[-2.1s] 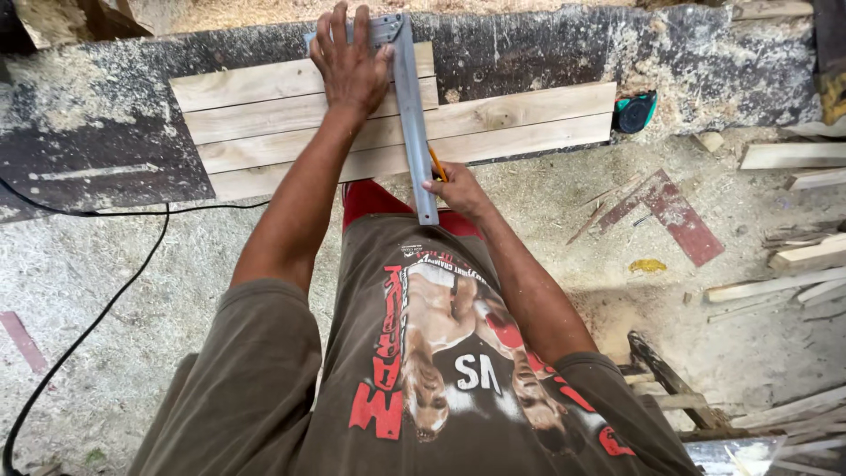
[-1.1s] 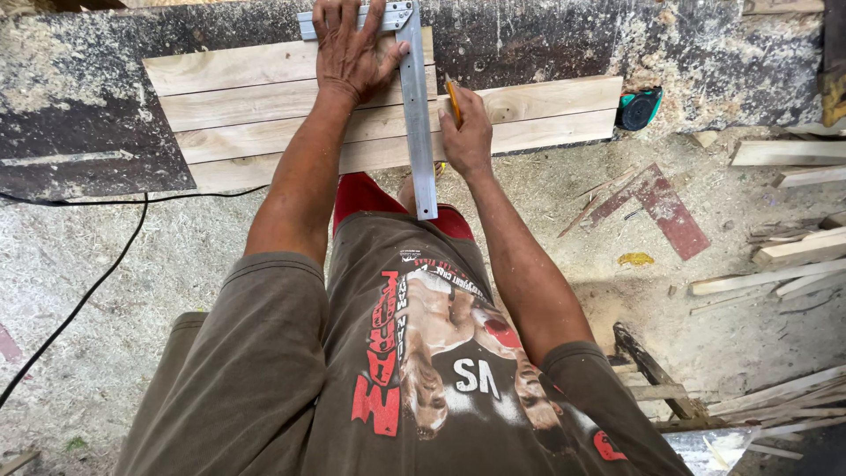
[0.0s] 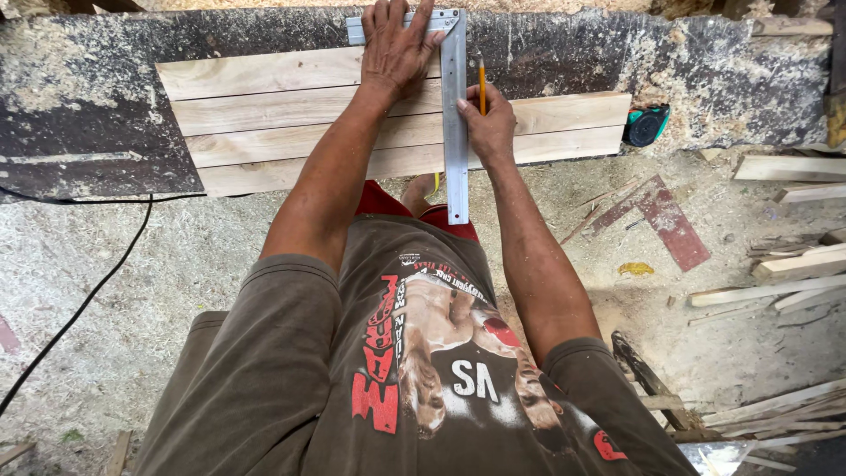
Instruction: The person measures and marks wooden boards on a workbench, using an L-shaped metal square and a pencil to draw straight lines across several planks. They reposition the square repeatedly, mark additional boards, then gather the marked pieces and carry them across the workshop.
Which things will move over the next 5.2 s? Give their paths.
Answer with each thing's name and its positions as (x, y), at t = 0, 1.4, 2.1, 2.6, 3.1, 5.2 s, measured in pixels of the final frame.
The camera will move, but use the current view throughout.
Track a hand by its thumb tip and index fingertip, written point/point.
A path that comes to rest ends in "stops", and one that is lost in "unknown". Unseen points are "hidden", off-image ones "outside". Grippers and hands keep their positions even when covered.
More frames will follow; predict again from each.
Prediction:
L-shaped metal square: (453, 100) (427, 105) (426, 110) (425, 114) (425, 111) (391, 110)
yellow pencil: (482, 89) (461, 119) (497, 97) (469, 136) (455, 89) (453, 189)
left hand: (445, 29)/outside (425, 66)/outside (423, 70)/(396, 7) (424, 74)/(394, 11) (423, 71)/(396, 9) (377, 61)/(348, 2)
right hand: (460, 102)/(467, 98) (425, 138)/(458, 97) (493, 85)/(470, 94) (457, 129)/(456, 114) (446, 84)/(449, 56) (446, 176)/(444, 159)

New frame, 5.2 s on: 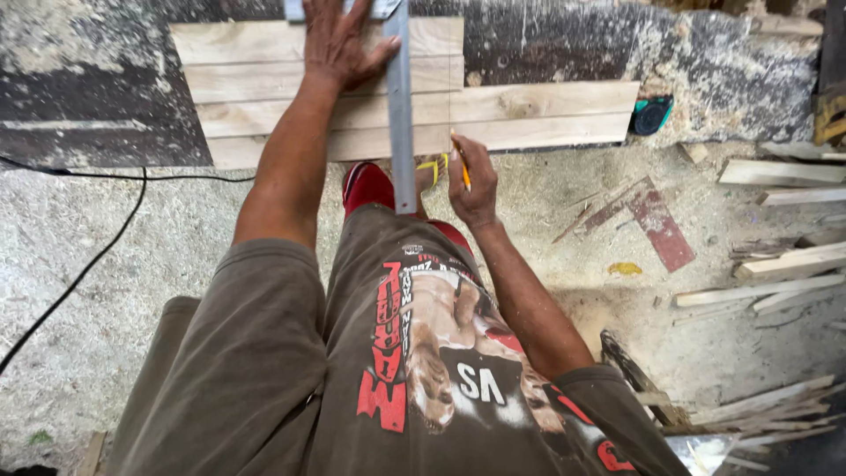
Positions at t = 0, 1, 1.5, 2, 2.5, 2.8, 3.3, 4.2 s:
L-shaped metal square: (399, 90) (382, 94) stops
yellow pencil: (463, 167) (409, 146) (407, 147) (408, 146) (411, 144) (414, 79) (408, 97) (427, 185)
right hand: (456, 154)/(455, 137) (403, 145)/(405, 119) (397, 145)/(401, 120) (399, 145)/(401, 120) (401, 141)/(401, 117) (406, 76)/(409, 47) (395, 86)/(395, 66) (416, 181)/(419, 171)

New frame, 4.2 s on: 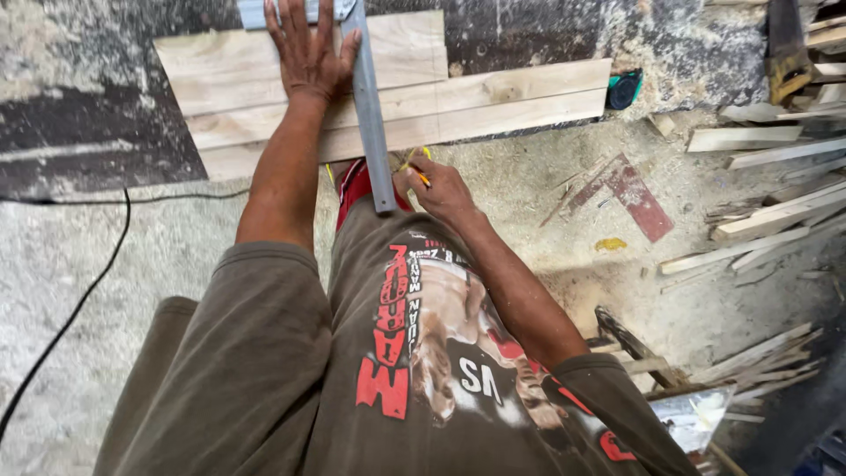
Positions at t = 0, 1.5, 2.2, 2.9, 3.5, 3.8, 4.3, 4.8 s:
L-shaped metal square: (366, 90) (520, 66) (514, 60) (506, 68) stops
yellow pencil: (420, 176) (540, 127) (540, 114) (531, 119) stops
left hand: (356, 33)/outside (492, 131)/(501, 118) (497, 152)/(512, 95) (478, 152)/(505, 68) stops
right hand: (410, 173)/(411, 164) (533, 127)/(525, 135) (520, 122)/(515, 124) (511, 128)/(506, 126) (509, 131)/(503, 129) stops

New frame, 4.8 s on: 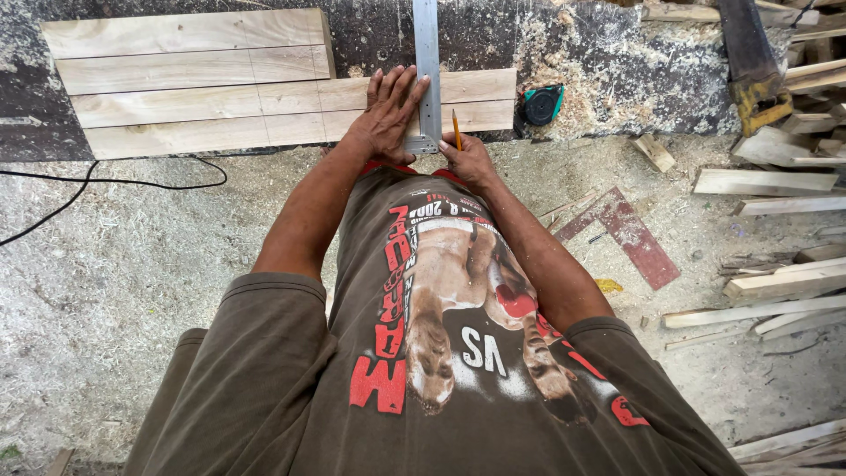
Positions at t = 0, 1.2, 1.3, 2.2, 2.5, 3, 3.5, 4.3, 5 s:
L-shaped metal square: (427, 71) (428, 68) (428, 66) (447, 70) (476, 69) (474, 70) (473, 68) (472, 71) (473, 63)
yellow pencil: (456, 130) (457, 98) (457, 106) (501, 143) (520, 153) (521, 145) (500, 95) (489, 178) (487, 119)
left hand: (409, 161)/(422, 77) (407, 159)/(424, 77) (407, 160)/(424, 76) (428, 159)/(448, 75) (452, 156)/(479, 77) (451, 158)/(477, 79) (447, 162)/(477, 81) (445, 160)/(475, 79) (456, 146)/(472, 90)
right hand: (437, 141)/(433, 143) (444, 92)/(441, 73) (445, 100)/(441, 84) (488, 136)/(489, 129) (507, 146)/(507, 138) (511, 133)/(511, 121) (493, 88)/(494, 67) (484, 173)/(483, 169) (470, 125)/(466, 131)

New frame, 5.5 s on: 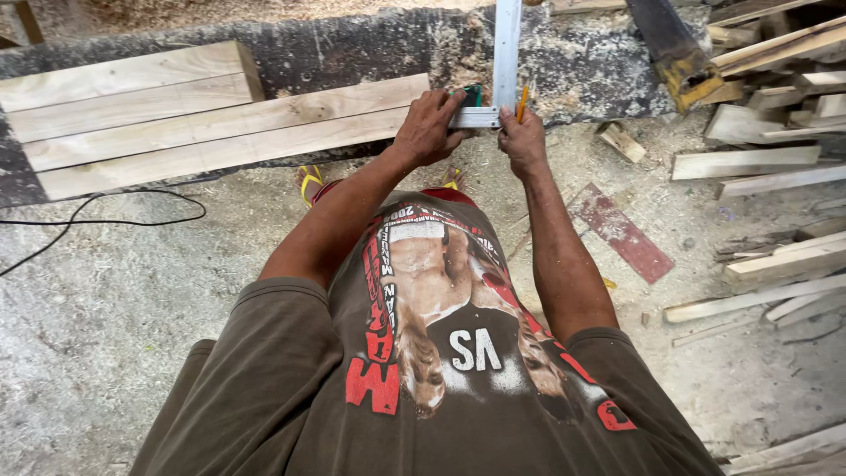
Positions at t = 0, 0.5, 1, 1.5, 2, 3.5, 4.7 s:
L-shaped metal square: (506, 56) (525, 41) (389, 35) (235, 86) (225, 78) (217, 88) (211, 89)
yellow pencil: (522, 103) (553, 89) (434, 73) (305, 76) (296, 53) (280, 59) (241, 102)
left hand: (460, 136)/(461, 97) (486, 128)/(484, 112) (403, 130)/(392, 107) (231, 115)/(204, 77) (219, 118)/(185, 84) (199, 115)/(168, 82) (200, 116)/(170, 84)
right hand: (504, 105)/(499, 114) (533, 95)/(531, 104) (418, 84)/(421, 91) (307, 101)/(319, 107) (286, 72)/(292, 64) (261, 47)/(269, 67) (222, 101)/(229, 97)

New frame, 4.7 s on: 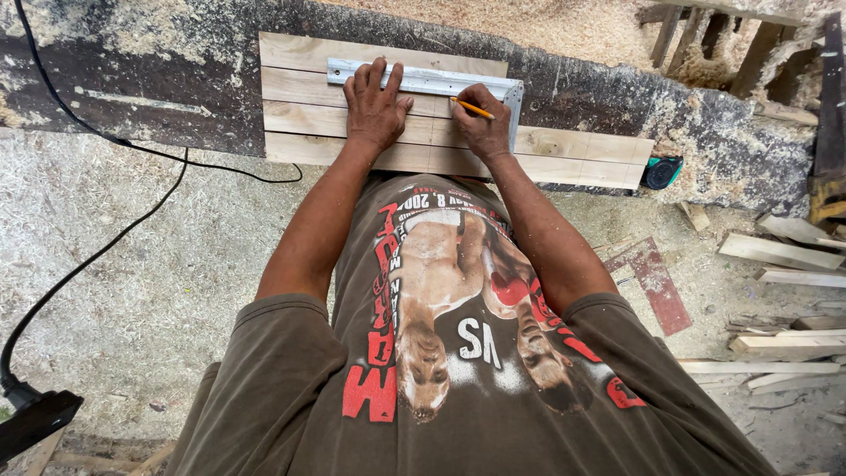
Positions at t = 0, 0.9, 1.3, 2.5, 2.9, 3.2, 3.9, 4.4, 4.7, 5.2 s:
L-shaped metal square: (434, 82) (448, 79) (464, 68) (434, 99) (439, 97) (439, 94) (436, 101) stops
yellow pencil: (473, 108) (540, 91) (494, 119) (449, 159) (489, 130) (491, 109) (462, 129) (460, 130) (461, 117) (464, 120)
left hand: (410, 103)/(398, 65) (409, 86)/(394, 40) (444, 148)/(438, 76) (411, 188)/(432, 129) (413, 189)/(438, 125) (411, 191)/(438, 126) (408, 195)/(435, 130) stops
right hand: (454, 102)/(463, 100) (516, 96)/(526, 99) (467, 128)/(473, 128) (430, 169)/(432, 177) (478, 125)/(470, 143) (482, 96)/(471, 105) (455, 120)/(456, 100) (451, 121)/(452, 99) (451, 110)/(454, 86) (453, 114)/(454, 93)

